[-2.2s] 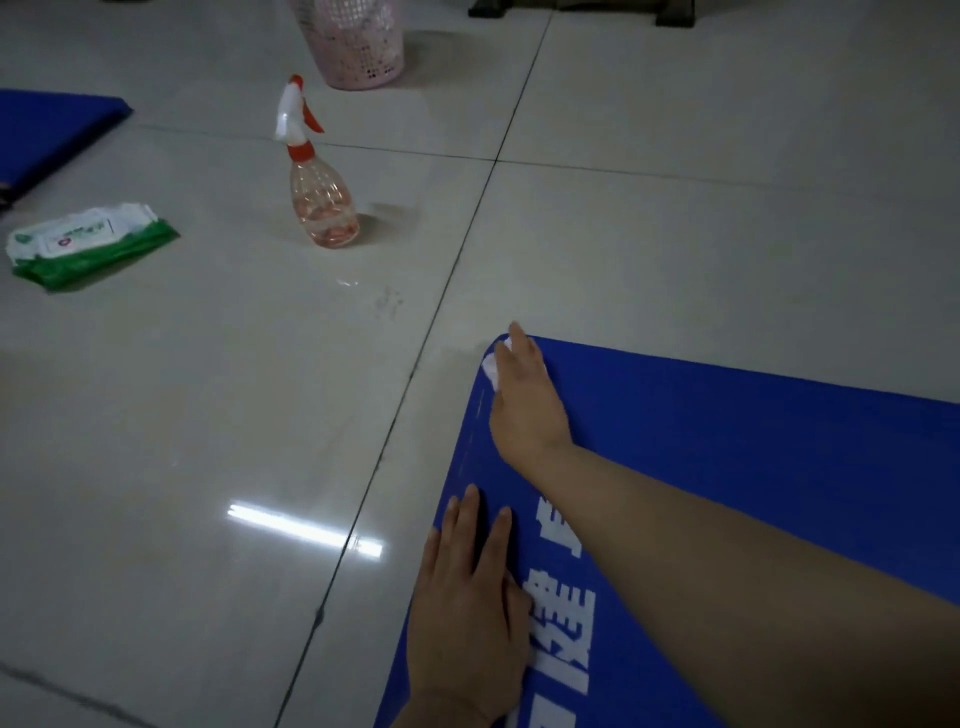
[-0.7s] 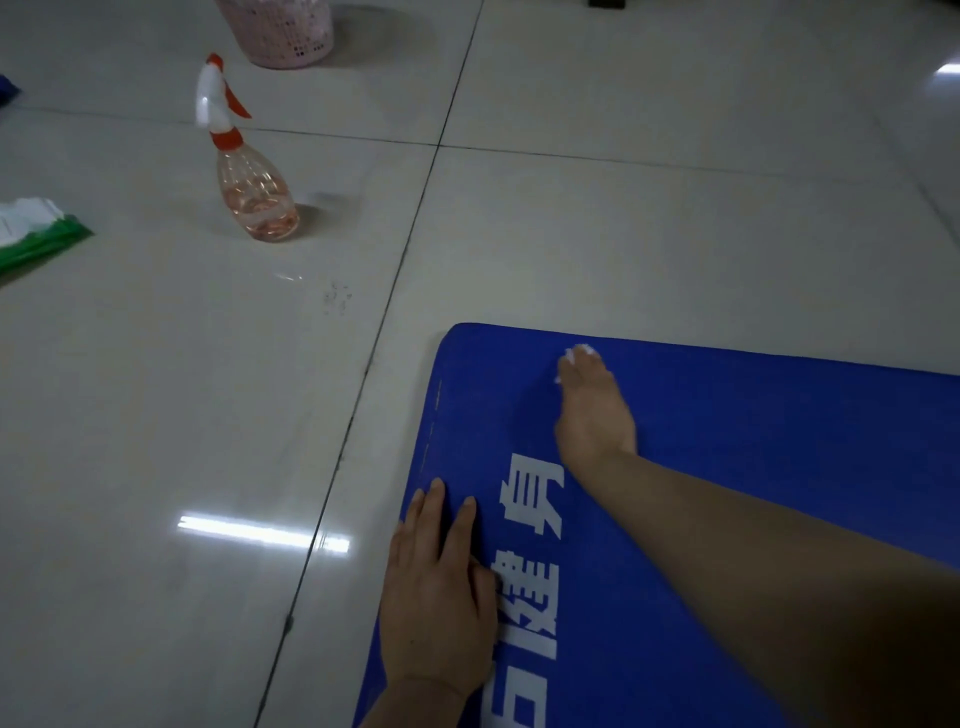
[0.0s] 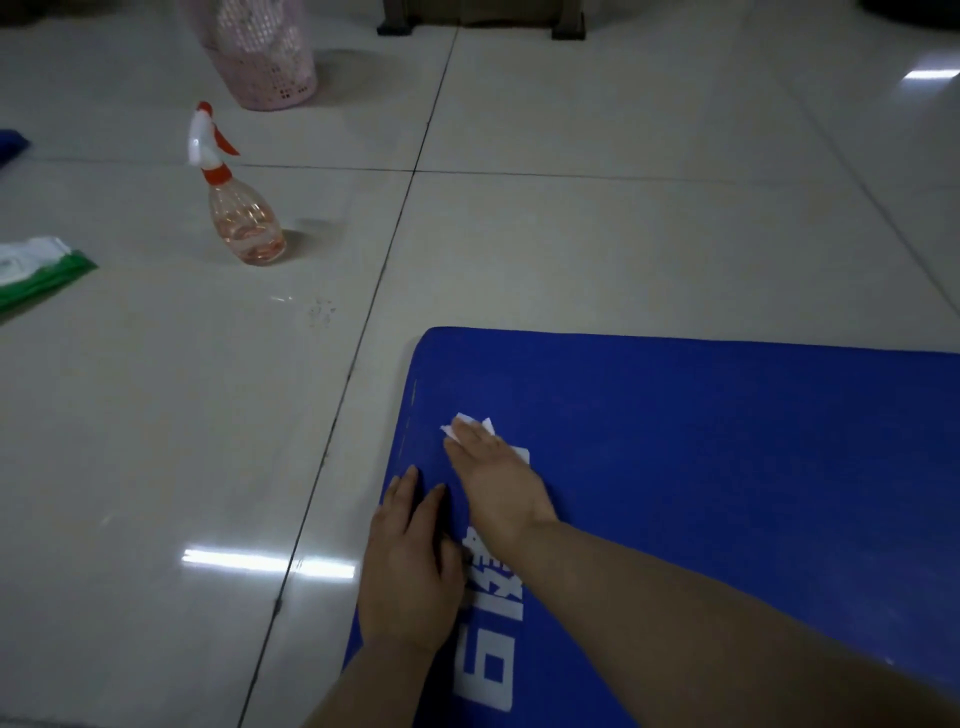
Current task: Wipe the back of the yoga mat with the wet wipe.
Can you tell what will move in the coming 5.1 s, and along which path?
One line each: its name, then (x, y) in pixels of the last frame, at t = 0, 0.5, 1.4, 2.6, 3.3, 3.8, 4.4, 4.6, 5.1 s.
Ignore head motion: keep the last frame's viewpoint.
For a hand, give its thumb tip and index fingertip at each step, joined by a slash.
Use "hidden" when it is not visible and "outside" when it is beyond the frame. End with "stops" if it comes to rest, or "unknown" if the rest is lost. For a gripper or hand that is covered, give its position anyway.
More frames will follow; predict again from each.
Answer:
white wet wipe: (468, 429) (437, 483) (551, 487) (550, 527) (447, 634) (538, 666) outside outside outside
left hand: (441, 534)/(440, 486) (423, 568)/(418, 517) (377, 629)/(383, 563) (366, 624)/(383, 585) (362, 634)/(375, 583) (384, 666)/(406, 616) (347, 674)/(383, 628) (348, 670)/(383, 625) (353, 712)/(395, 669)
right hand: (471, 471)/(451, 410) (433, 528)/(408, 459) (539, 542)/(531, 462) (541, 583)/(530, 500) outside/(402, 676) outside/(512, 702) outside outside outside

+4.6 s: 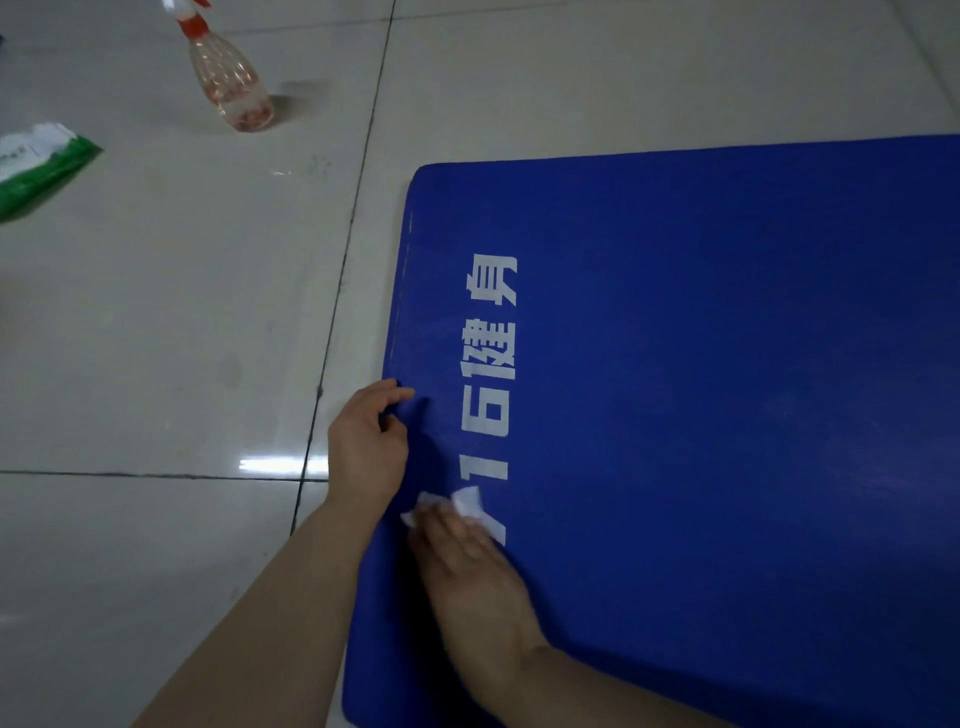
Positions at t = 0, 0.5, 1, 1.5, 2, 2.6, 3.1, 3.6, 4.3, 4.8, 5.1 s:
white wet wipe: (450, 507) (502, 533) (425, 586) (361, 604) (368, 625) (376, 654) (421, 695) (507, 603) (483, 560) (503, 507) (586, 451)
left hand: (380, 421)/(403, 392) (386, 443)/(416, 416) (368, 449)/(396, 425) (363, 456)/(390, 432) (367, 468)/(394, 442) (377, 471)/(407, 444) (391, 479)/(419, 452) (445, 480)/(443, 441) (440, 481)/(441, 441) (444, 487)/(441, 443) (439, 500)/(440, 444)
right hand: (434, 582)/(405, 536) (550, 633)/(482, 564) (470, 638)/(410, 629) (386, 640)/(338, 632) (384, 687)/(346, 675) (393, 710)/(349, 702) outside (509, 685)/(488, 603) (483, 647)/(450, 586) (514, 566)/(480, 519) (605, 533)/(570, 462)

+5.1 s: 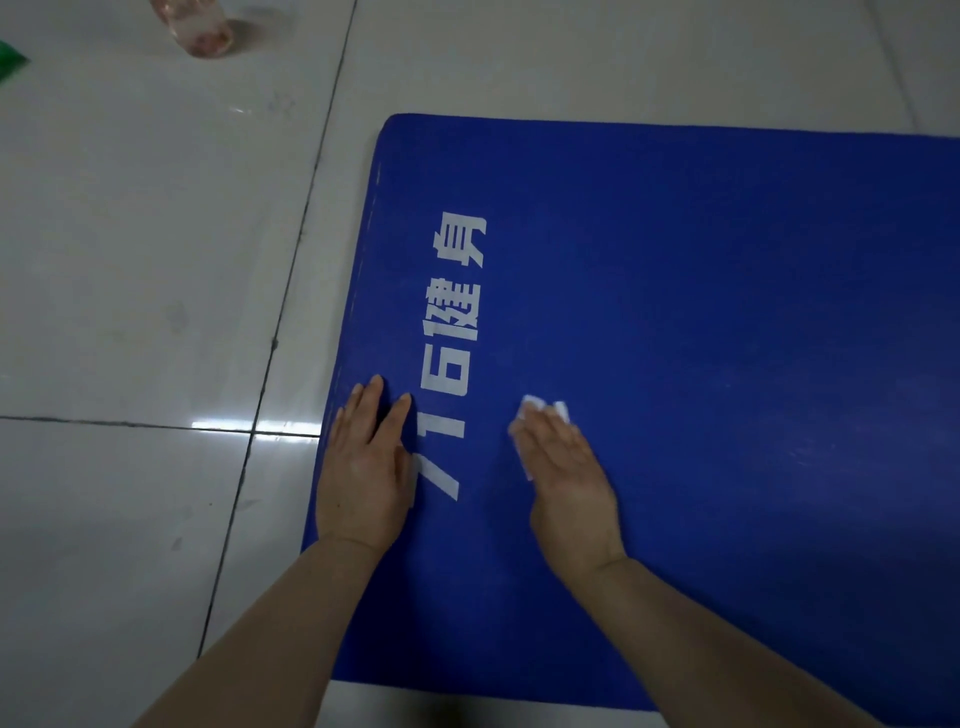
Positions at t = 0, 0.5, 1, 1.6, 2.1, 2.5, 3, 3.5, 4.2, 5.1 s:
white wet wipe: (542, 414) (477, 397) (463, 355) (493, 296) (510, 287) (602, 253) (547, 231) (501, 236) (529, 213) (485, 156)
left hand: (394, 457)/(398, 402) (398, 442)/(401, 405) (418, 389)/(419, 358) (410, 393)/(418, 358) (408, 401)/(416, 359) (411, 400)/(419, 360) (416, 389)/(419, 357) (412, 385)/(417, 362) (436, 295)/(437, 267) (434, 296)/(428, 244)
right hand: (554, 493)/(525, 424) (490, 466)/(459, 408) (431, 422)/(432, 367) (481, 363)/(470, 295) (492, 350)/(481, 285) (582, 289)/(576, 234) (548, 269)/(527, 211) (482, 278)/(465, 214) (499, 265)/(496, 199) (483, 199)/(461, 134)

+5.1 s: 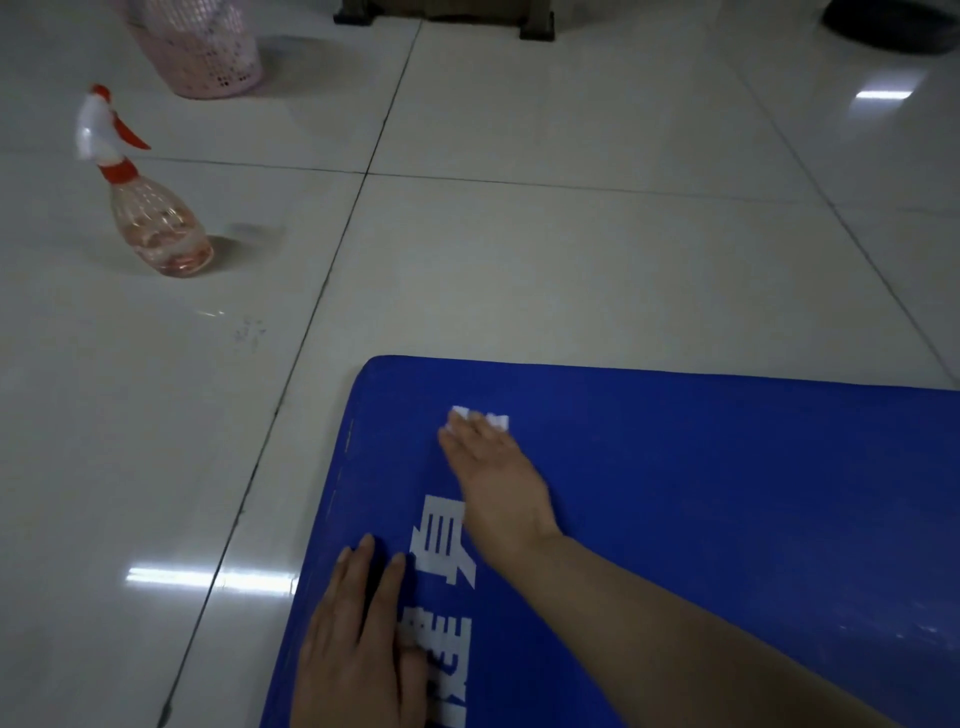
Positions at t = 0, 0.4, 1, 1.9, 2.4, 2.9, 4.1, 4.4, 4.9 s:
white wet wipe: (478, 422) (549, 415) (472, 405) (509, 370) (412, 387) (425, 404) (465, 421) (609, 402) (598, 401)
left hand: (406, 640)/(403, 548) (409, 631)/(404, 554) (409, 516)/(402, 468) (405, 517)/(398, 467) (402, 517)/(397, 471) (402, 514)/(395, 471) (401, 512)/(394, 468) (402, 510)/(394, 466) (401, 541)/(395, 498)
right hand: (476, 469)/(450, 400) (514, 441)/(511, 376) (446, 437)/(419, 382) (554, 449)/(504, 390) (411, 421)/(360, 376) (441, 416)/(396, 376) (464, 471)/(440, 405) (626, 474)/(601, 414) (593, 436)/(595, 380)

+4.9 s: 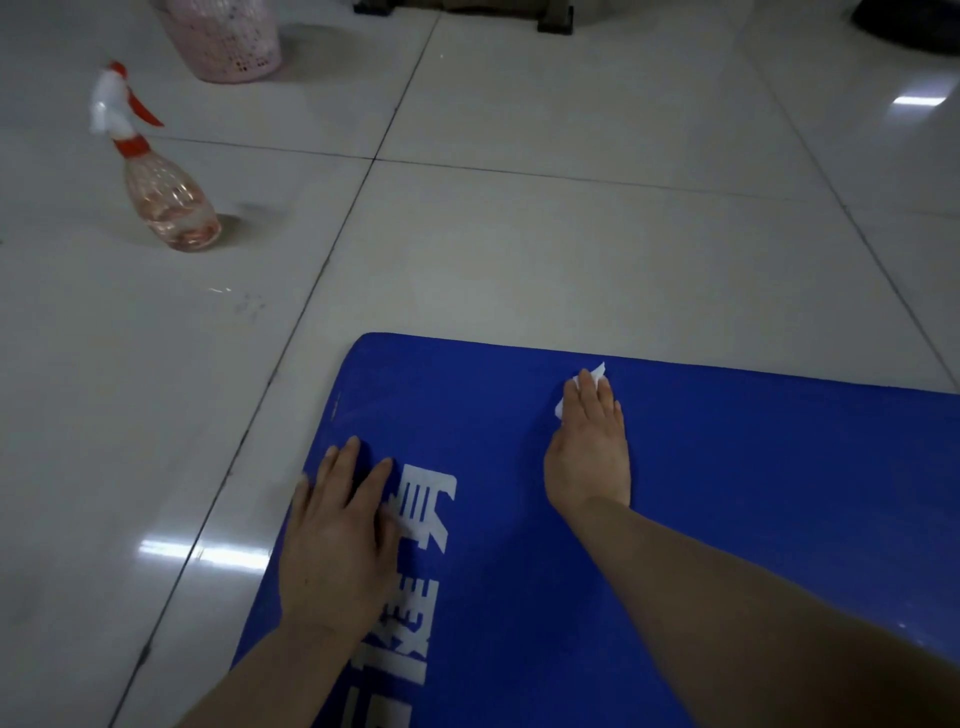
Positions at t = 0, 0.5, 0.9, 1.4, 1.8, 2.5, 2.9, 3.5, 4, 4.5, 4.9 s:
white wet wipe: (582, 386) (433, 479) (557, 488) (611, 508) (606, 514) (439, 628) (602, 654) (619, 666) (435, 717) (415, 723) outside
left hand: (377, 508)/(377, 470) (378, 541)/(374, 495) (380, 540)/(375, 490) (381, 541)/(378, 497) (365, 635)/(370, 578) (371, 634)/(367, 573) (368, 636)/(366, 574) (379, 709)/(396, 634) (357, 721)/(365, 629) outside/(344, 640) outside/(326, 664)
right hand: (575, 420)/(581, 365) (438, 544)/(417, 465) (566, 557)/(547, 476) (610, 580)/(597, 497) (553, 634)/(573, 562) outside/(420, 647) outside/(571, 648) outside/(603, 675) outside outside outside

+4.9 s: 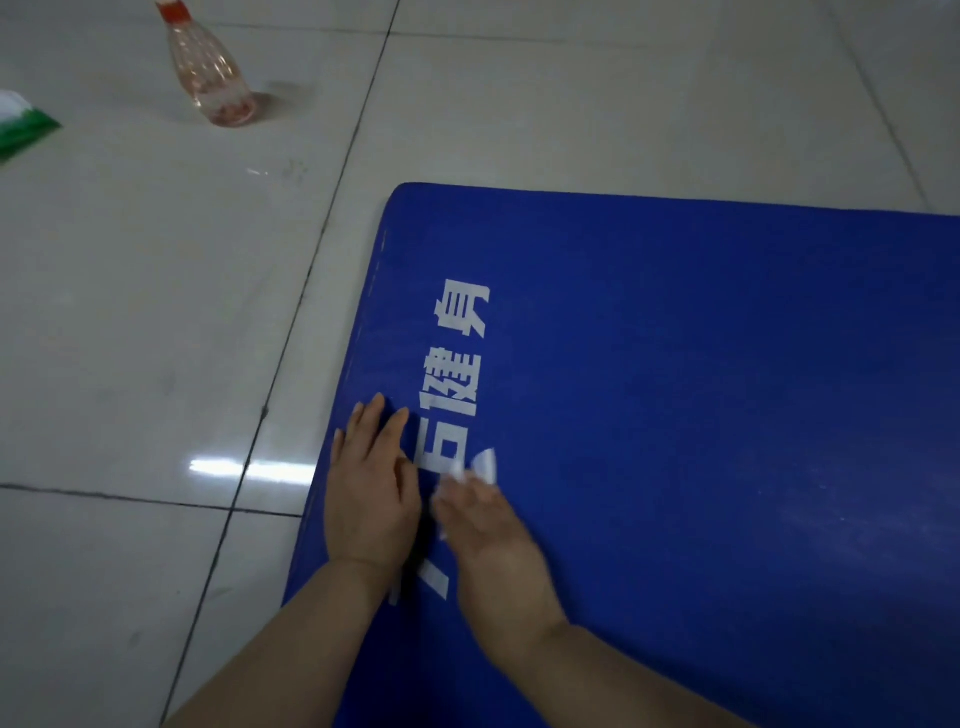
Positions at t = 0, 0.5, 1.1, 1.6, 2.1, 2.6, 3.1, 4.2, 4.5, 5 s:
white wet wipe: (470, 474) (557, 490) (508, 526) (588, 599) (584, 687) (521, 708) outside (532, 712) (567, 704) (534, 638)
left hand: (396, 454)/(401, 409) (397, 454)/(405, 420) (410, 526)/(421, 484) (416, 552)/(431, 507) (416, 552)/(433, 506) (410, 550)/(430, 505) (419, 560)/(441, 509) (491, 575)/(505, 525) stops
right hand: (460, 543)/(441, 499) (555, 557)/(536, 499) (516, 628)/(484, 559) (609, 700)/(563, 616) outside/(566, 722) outside outside outside outside outside/(502, 670)

